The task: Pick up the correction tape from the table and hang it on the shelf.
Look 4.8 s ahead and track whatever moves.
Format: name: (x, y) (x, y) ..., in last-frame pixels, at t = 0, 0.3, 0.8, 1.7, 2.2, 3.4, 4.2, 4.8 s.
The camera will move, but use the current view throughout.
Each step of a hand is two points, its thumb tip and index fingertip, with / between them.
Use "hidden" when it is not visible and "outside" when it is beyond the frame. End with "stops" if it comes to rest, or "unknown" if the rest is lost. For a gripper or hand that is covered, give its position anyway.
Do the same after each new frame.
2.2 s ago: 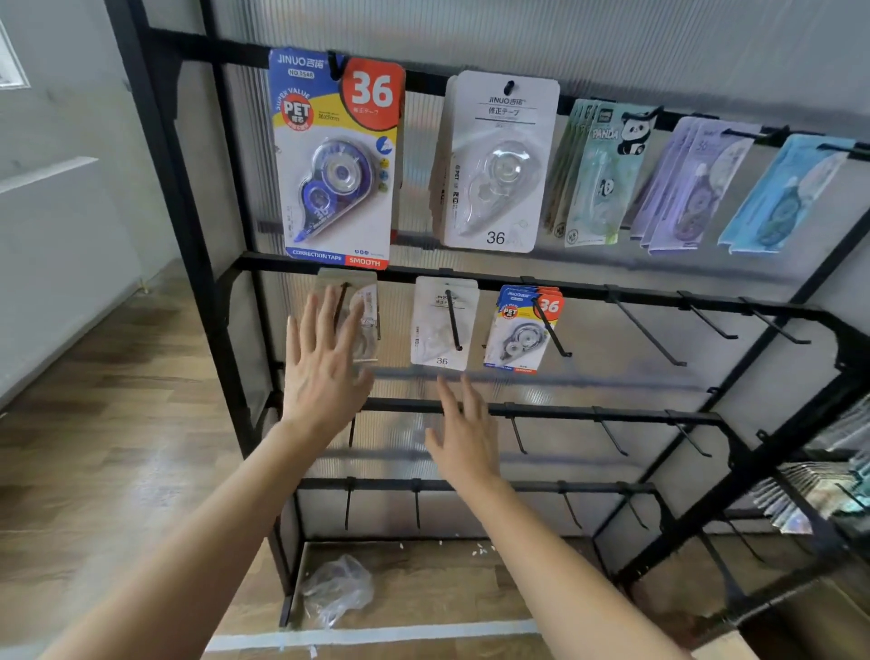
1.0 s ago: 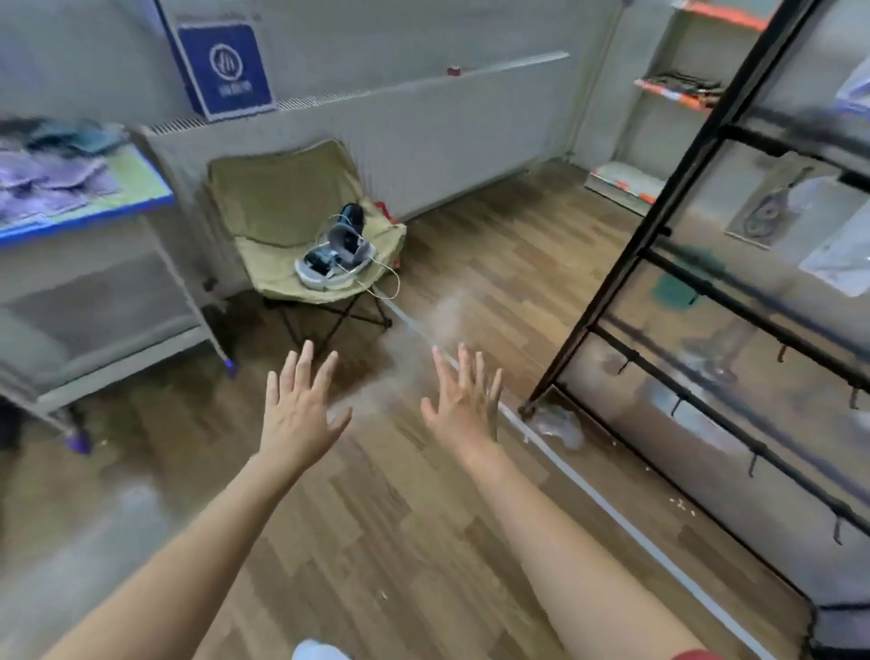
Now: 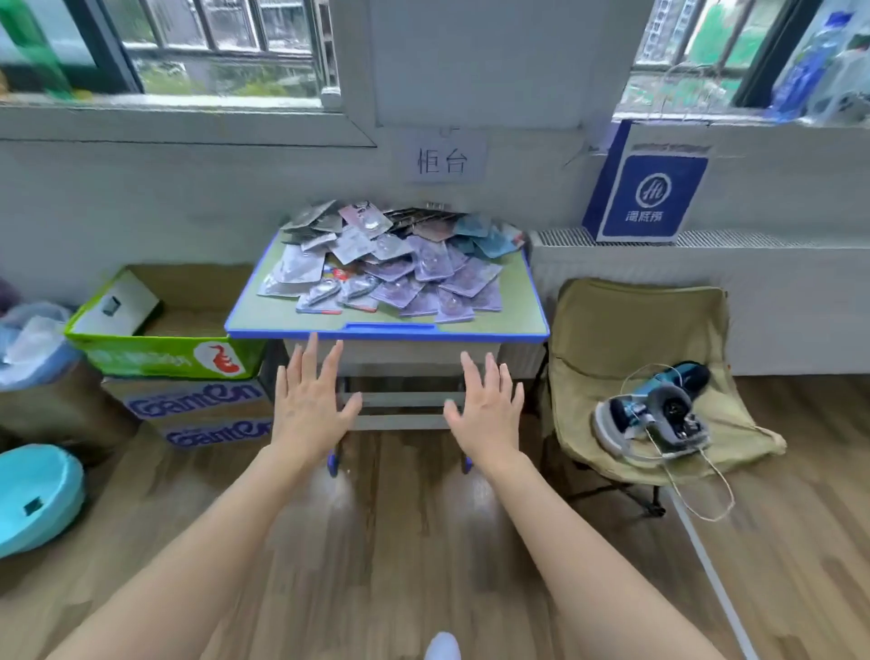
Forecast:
pink panda correction tape pack: (364, 219) (364, 219) (364, 219) (359, 216) (370, 210) (384, 299) (413, 405) outside
light blue correction tape pack: (472, 226) (472, 226) (472, 226) (470, 224) (474, 221) (489, 306) (543, 498) outside
left hand: (358, 385)/(335, 332) (371, 326)/(350, 286) (380, 234)/(364, 207) (390, 222)/(377, 211) (394, 220)/(388, 201) (410, 320)/(409, 287) (431, 455)/(450, 406) outside
right hand: (449, 396)/(468, 348) (445, 335)/(458, 297) (446, 247)/(465, 223) (449, 233)/(472, 217) (453, 229)/(476, 213) (469, 327)/(490, 299) (493, 511)/(550, 484) outside

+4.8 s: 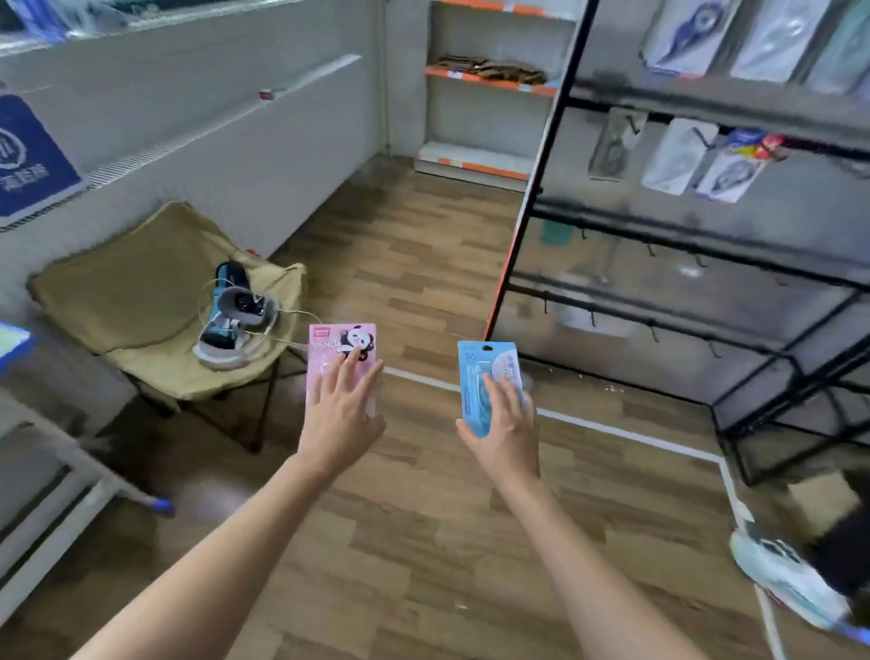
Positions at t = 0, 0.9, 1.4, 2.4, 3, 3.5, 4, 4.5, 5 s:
pink panda correction tape pack: (341, 373) (629, 198) (687, 175) (862, 124) outside (851, 101) (858, 120) outside outside
light blue correction tape pack: (491, 386) (729, 249) (782, 215) outside outside outside stops
left hand: (379, 415)/(376, 355) (635, 240)/(643, 195) (689, 218)/(692, 181) (842, 177)/(865, 132) (856, 157)/outside (829, 160)/(852, 111) (835, 182)/(860, 132) (859, 220)/outside (869, 255)/outside
right hand: (458, 419)/(489, 374) (696, 270)/(728, 242) (749, 232)/(781, 207) outside outside outside outside outside outside

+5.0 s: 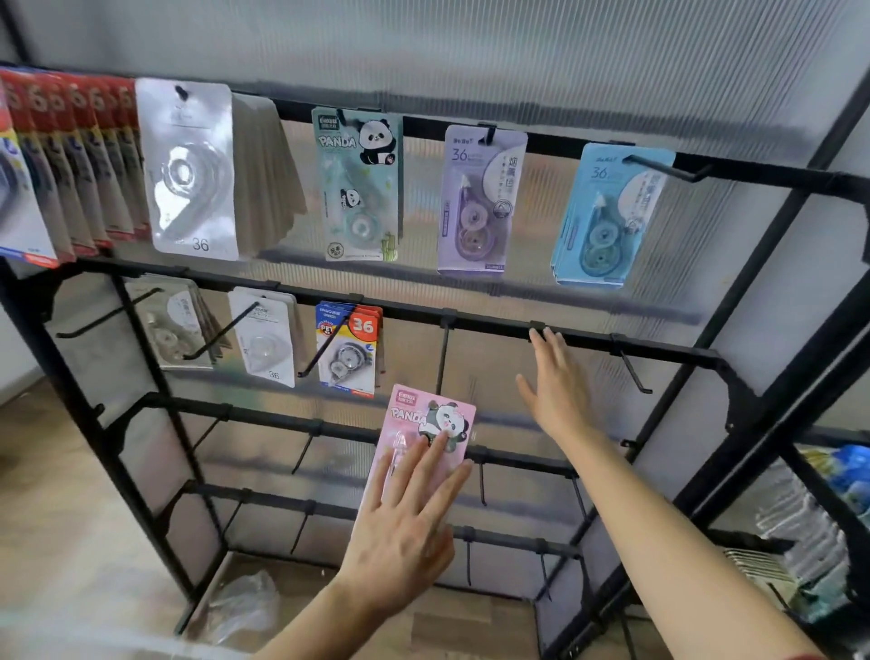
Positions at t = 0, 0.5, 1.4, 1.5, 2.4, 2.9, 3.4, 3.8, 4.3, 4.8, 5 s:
pink panda correction tape pack: (419, 456) (424, 456) (424, 450) (427, 439) (435, 387) (436, 365) (448, 358) (448, 358) (448, 358) hidden hidden
left hand: (441, 549)/(459, 469) (456, 547)/(465, 463) (454, 532)/(465, 444) (453, 530)/(463, 447) (461, 420)/(466, 371) (459, 406)/(466, 349) (439, 462)/(437, 398) (338, 573)/(327, 497) outside unknown
right hand: (520, 371)/(536, 327) (520, 370)/(536, 327) (519, 369)/(535, 327) (519, 370)/(535, 329) (521, 368)/(533, 328) (520, 368)/(535, 328) (520, 383)/(549, 332) (458, 513)/(484, 448) outside unknown

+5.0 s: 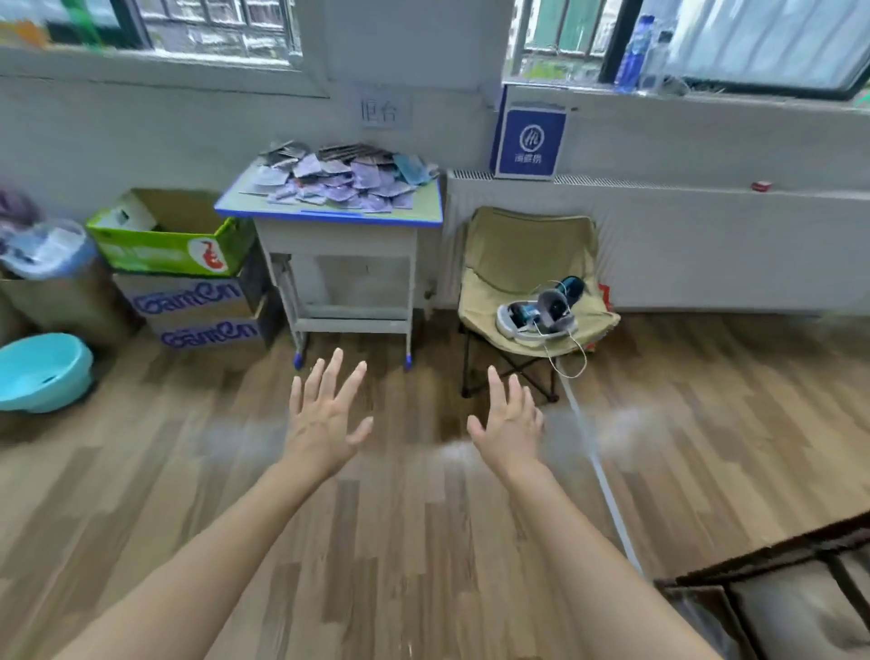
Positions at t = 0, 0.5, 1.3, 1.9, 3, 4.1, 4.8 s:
left hand: (368, 414)/(360, 358) (311, 263)/(298, 222) (289, 163)/(280, 138) (285, 144)/(275, 127) (290, 146)/(282, 137) (296, 147)/(288, 136) (297, 148)/(289, 136)
right hand: (473, 411)/(495, 363) (385, 266)/(402, 235) (342, 164)/(356, 145) (346, 148)/(360, 135) (353, 148)/(362, 145) (346, 159)/(365, 147) (335, 159)/(359, 145)

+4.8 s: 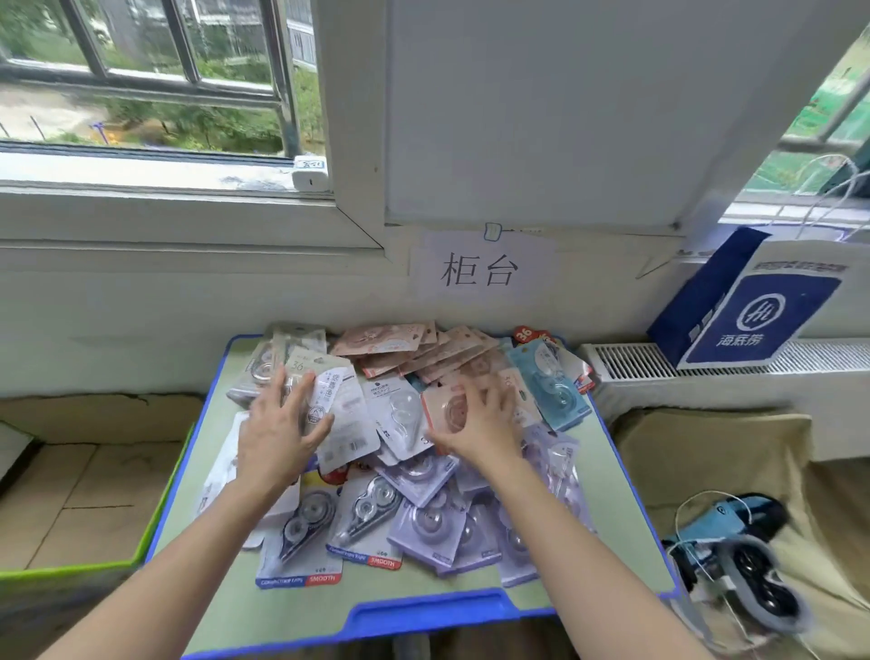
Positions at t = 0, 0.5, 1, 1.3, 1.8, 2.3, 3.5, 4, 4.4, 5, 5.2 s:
gray-beige correction tape pack: (303, 397) (261, 632) outside outside hidden hidden hidden hidden hidden hidden hidden
peach correction tape pack: (480, 406) (511, 618) outside outside hidden hidden hidden hidden hidden hidden hidden
left hand: (331, 412)/(308, 370) outside/(278, 585) outside outside unknown
right hand: (421, 430)/(465, 372) outside/(491, 580) outside outside unknown

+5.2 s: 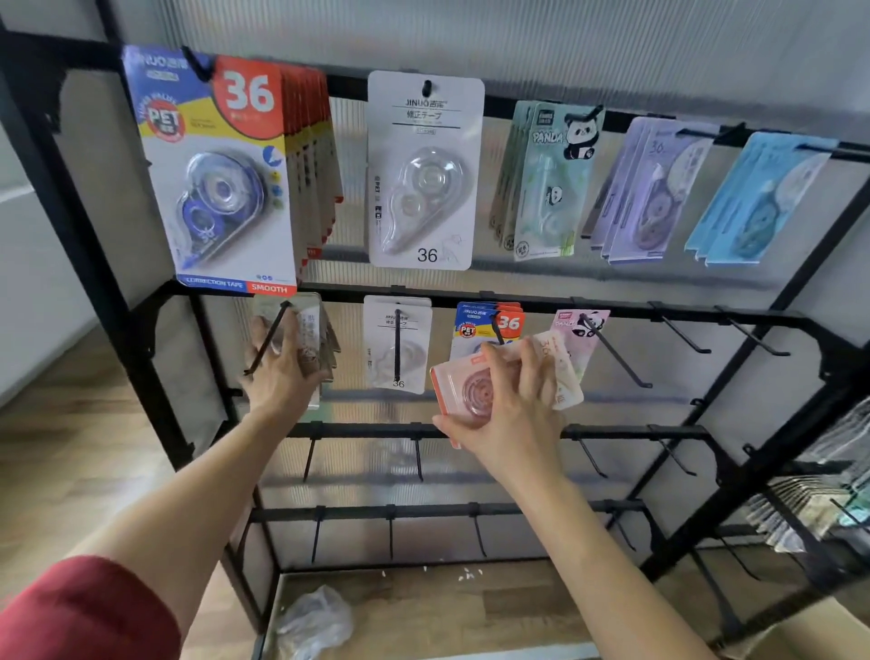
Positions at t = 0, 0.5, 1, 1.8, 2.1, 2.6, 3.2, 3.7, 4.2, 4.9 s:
peach correction tape pack: (506, 384) (507, 424) (462, 566) (510, 534) (643, 481) (745, 417) (718, 403) (655, 357) (654, 345) (654, 345)
left hand: (326, 372)/(288, 308) (371, 457)/(357, 397) (422, 557)/(444, 502) (455, 547)/(435, 490) (563, 485)/(541, 404) (678, 407)/(657, 348) (677, 368)/(657, 321) (655, 363)/(642, 330) (655, 357)/(643, 314) outside/(456, 596)
right hand: (435, 417)/(488, 341) (431, 462)/(487, 373) (374, 601)/(445, 465) (519, 526)/(531, 503) (636, 483)/(648, 466) (737, 428)/(738, 414) (706, 414)/(709, 400) (651, 367)/(644, 360) (657, 397)/(668, 378) (566, 612)/(559, 536)

